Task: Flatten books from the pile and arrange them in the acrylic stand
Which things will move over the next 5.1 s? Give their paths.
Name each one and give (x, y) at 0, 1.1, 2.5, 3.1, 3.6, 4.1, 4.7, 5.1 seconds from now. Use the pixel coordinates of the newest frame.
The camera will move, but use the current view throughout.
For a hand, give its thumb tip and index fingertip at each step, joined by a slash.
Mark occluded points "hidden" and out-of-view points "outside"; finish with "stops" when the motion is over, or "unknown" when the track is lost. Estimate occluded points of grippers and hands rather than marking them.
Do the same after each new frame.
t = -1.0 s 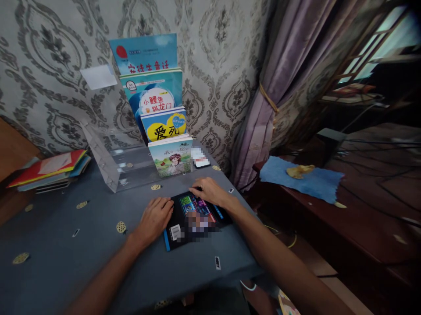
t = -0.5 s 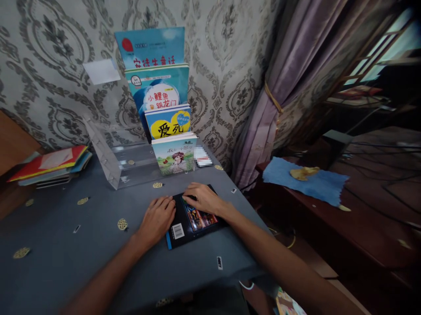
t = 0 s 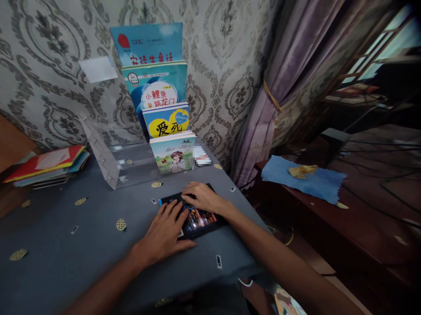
left hand: (195, 243)/(190, 210) (164, 206)/(170, 200) (170, 212)/(171, 201) (181, 202)/(183, 193) (183, 197)/(187, 188) stops
right hand: (182, 196)/(182, 200) (192, 182)/(196, 188) (187, 193)/(181, 184) (193, 188)/(187, 181) (199, 191)/(190, 187) (218, 216)/(207, 211) (185, 295)/(171, 271) (220, 269)/(205, 245)

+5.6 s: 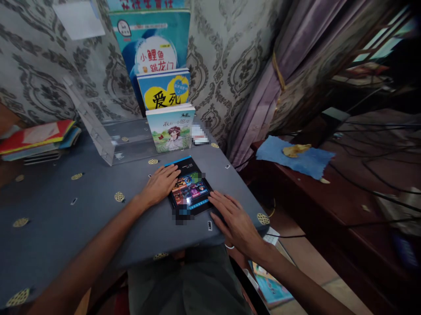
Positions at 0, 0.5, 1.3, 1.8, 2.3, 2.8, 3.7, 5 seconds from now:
blue Earth book with black back cover: (189, 186) (185, 187) (188, 190) (192, 216) (201, 231) (194, 185) (182, 179) (183, 180)
left hand: (176, 179)/(181, 172) (160, 197)/(179, 184) (163, 199)/(179, 187) (170, 263)/(186, 216) (176, 241)/(186, 219) (163, 187)/(163, 198) (161, 178)/(161, 172) (166, 172)/(165, 162)
right hand: (214, 213)/(204, 198) (196, 194)/(191, 183) (184, 175)/(181, 165) (192, 200)/(188, 186) (207, 202)/(196, 198) (210, 197)/(200, 193) (197, 181)/(198, 181) (171, 173)/(169, 161)

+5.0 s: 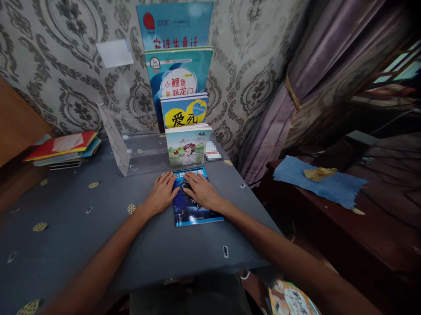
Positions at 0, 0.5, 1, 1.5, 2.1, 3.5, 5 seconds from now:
left hand: (178, 187)/(177, 177) (180, 188)/(177, 177) (179, 188)/(177, 178) (179, 188)/(177, 178) (179, 188)/(177, 178) (178, 188)/(178, 177) (207, 198)/(211, 190)
right hand: (183, 188)/(182, 176) (194, 178)/(192, 169) (201, 193)/(200, 179) (206, 213)/(204, 195) (187, 230)/(180, 214) (194, 176)/(189, 169) (200, 174)/(191, 167)

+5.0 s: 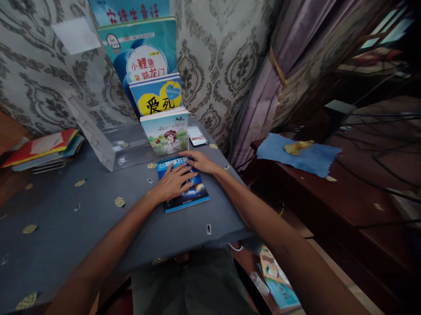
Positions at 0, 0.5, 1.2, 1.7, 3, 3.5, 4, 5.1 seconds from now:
blue Earth book with black back cover: (182, 185) (182, 185) (182, 185) (182, 185) (182, 185) (182, 185) (182, 183) (172, 182)
left hand: (192, 183)/(197, 175) (190, 186)/(199, 184) (195, 202)/(208, 198) (195, 201)/(207, 196) (162, 173)/(167, 164) (161, 172)/(164, 165) (162, 167)/(159, 160) unknown
right hand: (186, 161)/(177, 154) (187, 161)/(177, 155) (186, 160)/(177, 156) (185, 161)/(176, 157) (172, 175)/(170, 165) (178, 168)/(179, 159) (179, 166)/(179, 159) (173, 157)/(172, 160)

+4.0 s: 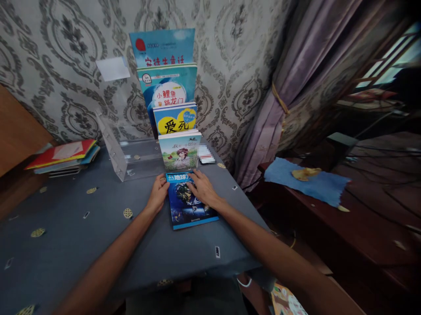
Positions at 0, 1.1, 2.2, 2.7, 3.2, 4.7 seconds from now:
right hand: (187, 182)/(187, 175) (185, 173)/(183, 175) unknown

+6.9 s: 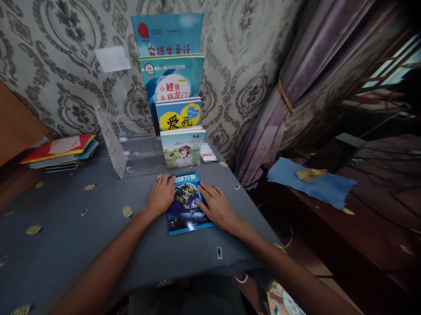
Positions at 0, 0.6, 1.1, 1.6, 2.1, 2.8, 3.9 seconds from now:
blue Earth book with black back cover: (188, 203) (188, 203) (188, 203) (188, 203) (183, 202) (169, 203) (172, 188)
left hand: (173, 185)/(176, 178) (173, 185)/(176, 178) (173, 185)/(176, 178) (173, 186)/(176, 181) (172, 185)/(173, 184) (167, 182)/(167, 183) (144, 159)/(154, 163)
right hand: (197, 200)/(195, 187) (210, 220)/(201, 211) (184, 248)/(176, 227) (202, 211)/(199, 199) (198, 200)/(194, 193) (186, 182)/(185, 183) (187, 181)/(182, 170)

